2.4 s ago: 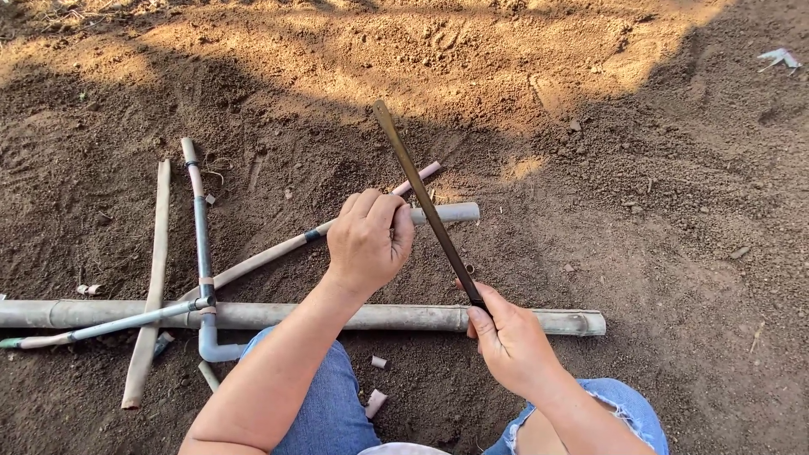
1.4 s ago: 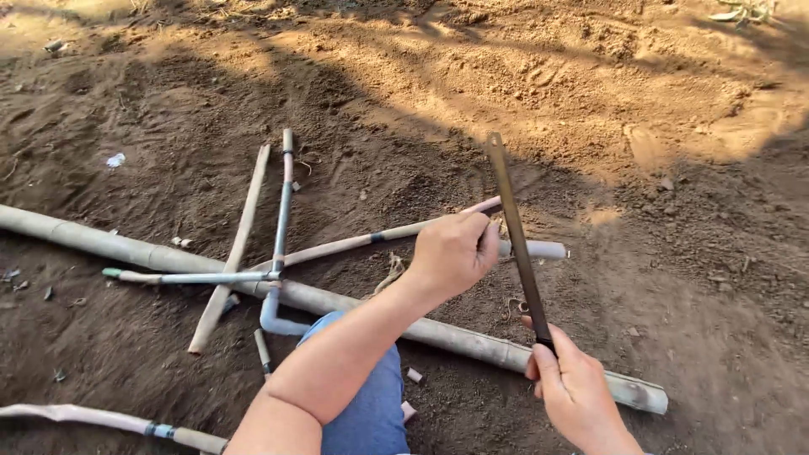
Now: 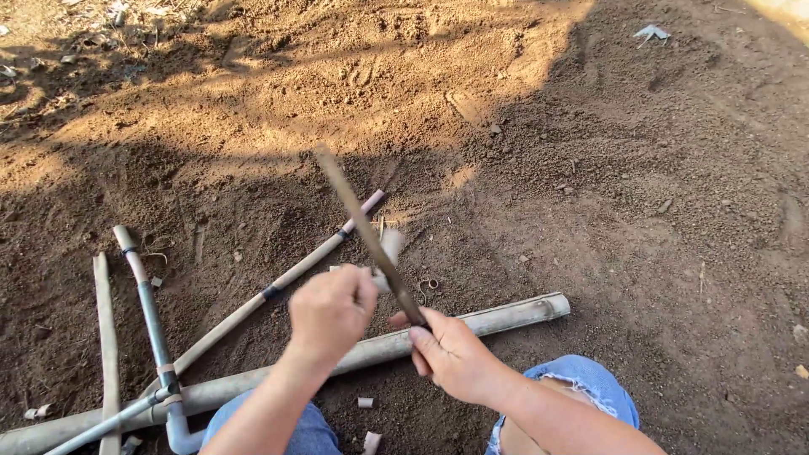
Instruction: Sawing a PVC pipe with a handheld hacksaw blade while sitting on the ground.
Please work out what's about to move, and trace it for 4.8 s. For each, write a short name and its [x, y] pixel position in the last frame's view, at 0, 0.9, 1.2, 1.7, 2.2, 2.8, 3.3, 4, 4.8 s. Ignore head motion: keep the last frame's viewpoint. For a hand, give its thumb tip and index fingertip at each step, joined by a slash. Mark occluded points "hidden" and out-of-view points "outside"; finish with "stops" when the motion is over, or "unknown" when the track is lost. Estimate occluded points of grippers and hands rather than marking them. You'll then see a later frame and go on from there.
hacksaw blade: [370, 240] [356, 254] [363, 249] [371, 254] [366, 253] [397, 227] [394, 230] [405, 227] [437, 200]
short grey PVC pipe: [380, 272] [329, 244] [343, 245] [347, 247] [344, 249] [353, 249] [364, 244] [418, 289] [414, 301]
left hand: [364, 278]/[362, 291] [303, 233]/[307, 259] [311, 237]/[315, 256] [322, 240]/[327, 257] [318, 243]/[323, 254] [351, 252]/[339, 253] [368, 257]/[361, 236] [410, 298]/[420, 289] [414, 304]/[425, 312]
right hand: [415, 330]/[390, 325] [416, 344]/[388, 335] [418, 339]/[389, 330] [420, 342]/[393, 334] [423, 339]/[395, 330] [430, 329]/[412, 312] [426, 333]/[409, 310] [429, 329]/[413, 308] [441, 308]/[432, 282]

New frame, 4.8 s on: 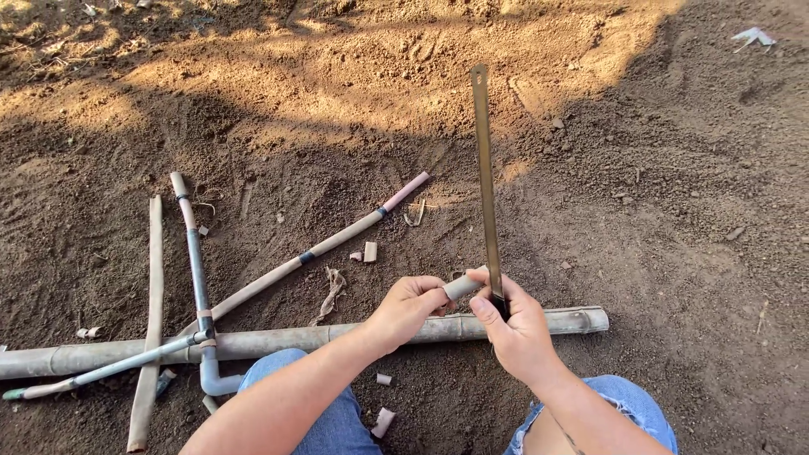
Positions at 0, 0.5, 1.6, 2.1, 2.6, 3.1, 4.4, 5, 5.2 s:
hacksaw blade: [488, 192] [472, 200] [454, 205] [464, 192] [442, 278] [419, 241] [396, 242] [403, 243] [408, 236]
short grey PVC pipe: [447, 292] [448, 290] [444, 284] [443, 279] [396, 237] [423, 255] [438, 270] [440, 274] [445, 271]
left hand: [447, 295]/[456, 305] [443, 293]/[451, 304] [437, 291]/[442, 303] [436, 288]/[451, 292] [382, 231]/[397, 235] [392, 235]/[434, 269] [437, 287]/[448, 278] [470, 301]/[440, 290] [473, 306]/[440, 280]
right hand: [475, 304]/[469, 275] [468, 309]/[459, 283] [465, 313]/[451, 291] [472, 304]/[461, 279] [462, 319]/[445, 288] [460, 310]/[444, 273] [452, 324]/[448, 268] [452, 323]/[447, 275] [460, 315]/[452, 270]

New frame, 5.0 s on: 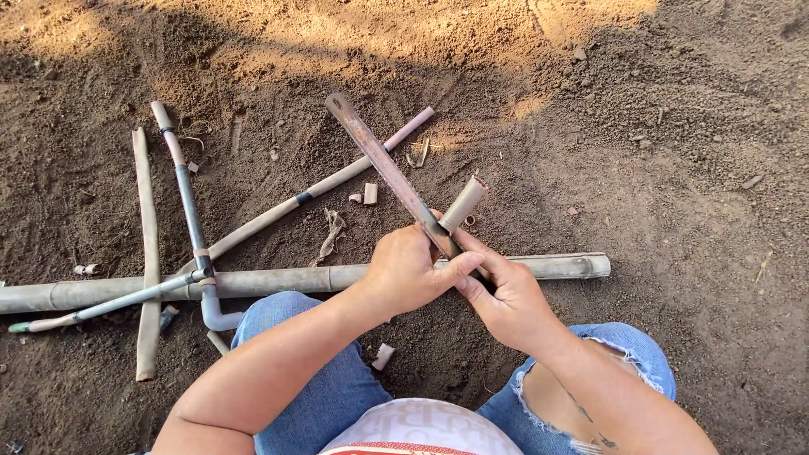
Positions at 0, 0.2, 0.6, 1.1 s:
hacksaw blade: [407, 193] [412, 186] [446, 220] [436, 196]
short grey PVC pipe: [445, 227] [451, 226] [457, 224] [421, 191]
left hand: [476, 258]/[443, 245] [479, 263]/[445, 234] [444, 236]/[453, 227] [420, 211]/[423, 196]
right hand: [455, 280]/[452, 229] [464, 273]/[458, 225] [480, 277]/[467, 226] [478, 267]/[449, 243]

